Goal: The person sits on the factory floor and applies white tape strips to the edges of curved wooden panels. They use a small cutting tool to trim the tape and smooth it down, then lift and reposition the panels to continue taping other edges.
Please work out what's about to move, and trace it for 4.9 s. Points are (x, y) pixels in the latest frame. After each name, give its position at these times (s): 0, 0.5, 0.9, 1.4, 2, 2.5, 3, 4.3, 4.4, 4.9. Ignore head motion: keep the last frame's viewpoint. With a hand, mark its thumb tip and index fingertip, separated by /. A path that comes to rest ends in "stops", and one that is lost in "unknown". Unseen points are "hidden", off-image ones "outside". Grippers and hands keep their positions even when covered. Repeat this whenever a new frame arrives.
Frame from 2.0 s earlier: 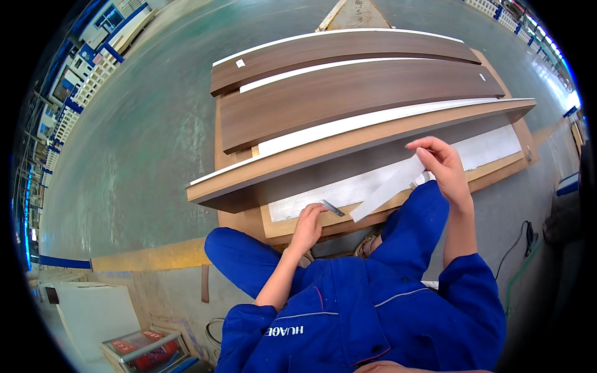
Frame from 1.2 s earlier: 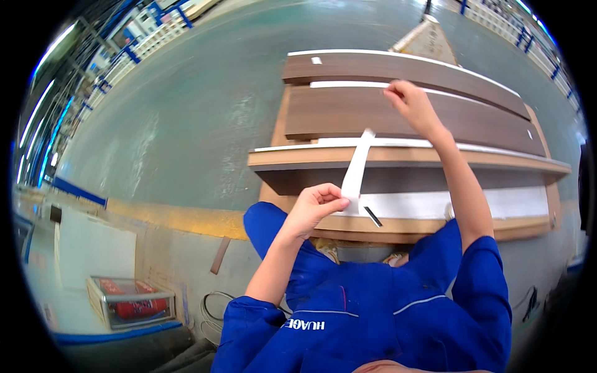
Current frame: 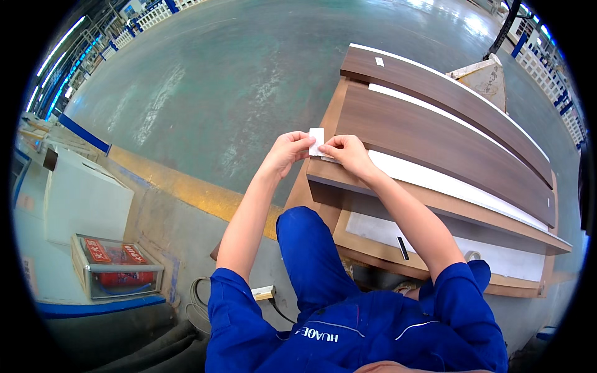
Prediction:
left hand: (313, 137)/(314, 140) (312, 140)/(315, 139) (312, 146)/(313, 136) (312, 148)/(312, 134) stops

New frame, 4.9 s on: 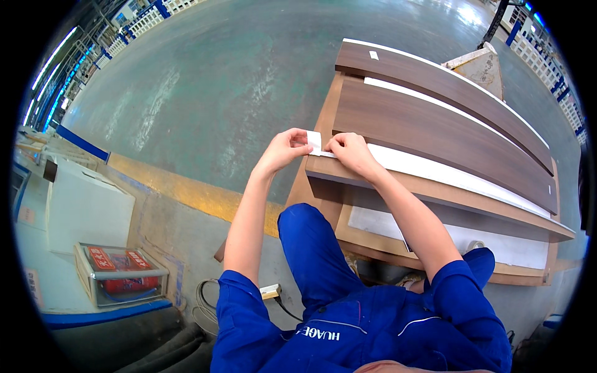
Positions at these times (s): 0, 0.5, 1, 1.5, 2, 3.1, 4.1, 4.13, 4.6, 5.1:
white tape strip: (314, 141) (315, 138) (312, 137) (309, 137) (309, 133) (301, 151) (307, 143) (310, 140) (313, 145) (319, 149)
small black cutting blade: (409, 246) (409, 246) (409, 246) (409, 246) (405, 243) (385, 259) (389, 256) (391, 254) (413, 263) (375, 264)
left hand: (312, 148)/(309, 134) (320, 148)/(318, 133) (314, 148)/(310, 131) (309, 150)/(309, 131) (307, 146)/(306, 126) (290, 162)/(292, 166) (299, 138)/(294, 132) (300, 136)/(294, 130) (302, 146)/(304, 138) (320, 150)/(312, 139)
right hand: (330, 143)/(331, 150) (340, 134)/(335, 141) (375, 239)/(374, 240) (409, 250)/(412, 252) (398, 250)/(399, 252) (389, 264)/(391, 265) (394, 254)/(395, 252) (394, 252)/(395, 251) (413, 248)/(414, 248) (376, 247)/(374, 243)

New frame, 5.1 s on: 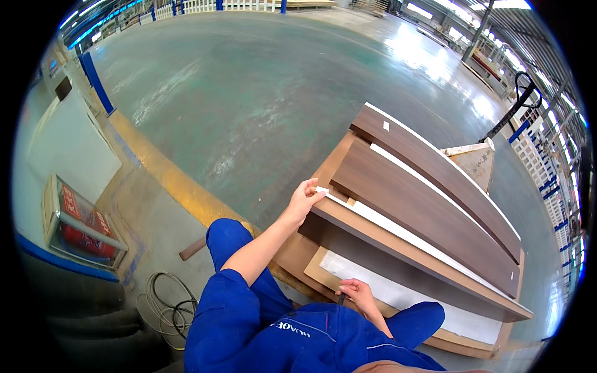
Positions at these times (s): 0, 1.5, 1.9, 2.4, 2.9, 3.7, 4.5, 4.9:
small black cutting blade: (342, 298) (355, 247) (356, 242) (359, 223) (334, 186) (324, 188) stops
right hand: (342, 288)/(341, 284) (357, 249)/(355, 248) (369, 239)/(356, 237) (365, 226)/(360, 220) (341, 188)/(339, 183) (334, 190)/(327, 187) stops

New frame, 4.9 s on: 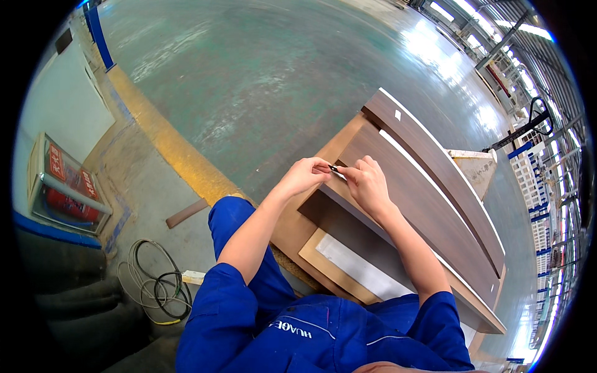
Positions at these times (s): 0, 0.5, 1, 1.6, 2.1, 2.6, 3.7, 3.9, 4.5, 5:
small black cutting blade: (337, 170) (338, 173) (367, 170) (360, 176) (358, 174) (359, 174) (354, 170) (349, 168) (356, 167) (366, 170)
left hand: (328, 176)/(329, 167) (328, 176)/(329, 167) (328, 172)/(325, 168) (330, 173)/(326, 168) (328, 172)/(327, 167) (321, 165)/(324, 160) unknown
right hand: (348, 175)/(342, 170) (350, 179)/(344, 173) (367, 168)/(364, 167) (359, 176)/(364, 178) (358, 174)/(363, 178) (358, 173)/(362, 178) (354, 169)/(359, 174) (350, 167)/(355, 172) (356, 166)/(360, 172) (368, 168)/(371, 172)

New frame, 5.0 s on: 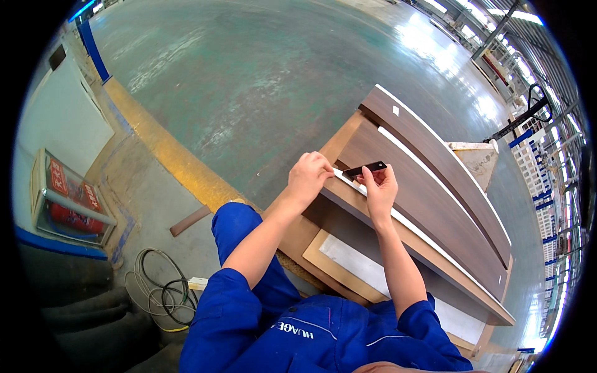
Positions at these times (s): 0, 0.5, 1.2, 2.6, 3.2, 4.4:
small black cutting blade: (364, 170) (350, 169) (345, 169) (367, 172) (366, 171) hidden
left hand: (329, 171)/(327, 168) (300, 167)/(300, 160) (310, 168)/(310, 167) (325, 171)/(323, 170) (311, 163)/(312, 166) (302, 149)/(302, 155)
right hand: (366, 168)/(369, 172) (350, 169)/(355, 173) (346, 169)/(352, 174) (368, 170)/(370, 172) (367, 171)/(369, 174) unknown

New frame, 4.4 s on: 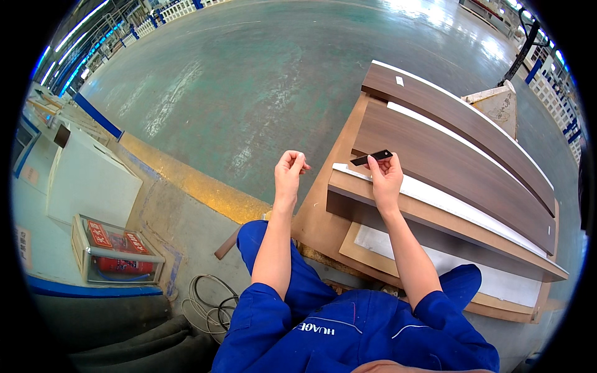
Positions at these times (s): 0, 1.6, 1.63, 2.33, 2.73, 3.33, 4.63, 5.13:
white tape strip: (340, 167) (340, 167) (340, 167) (340, 167) (341, 164) (345, 149) (343, 144) (343, 144)
small black cutting blade: hidden (371, 157) (371, 157) (369, 158) (370, 159) (368, 167) (357, 167) (352, 165)
left hand: (302, 154)/(304, 159) (282, 153)/(287, 153) (282, 152)/(286, 151) (319, 152)/(330, 174) (338, 151)/(343, 163) (347, 152)/(345, 140) (347, 158)/(341, 131) (347, 157)/(341, 131)

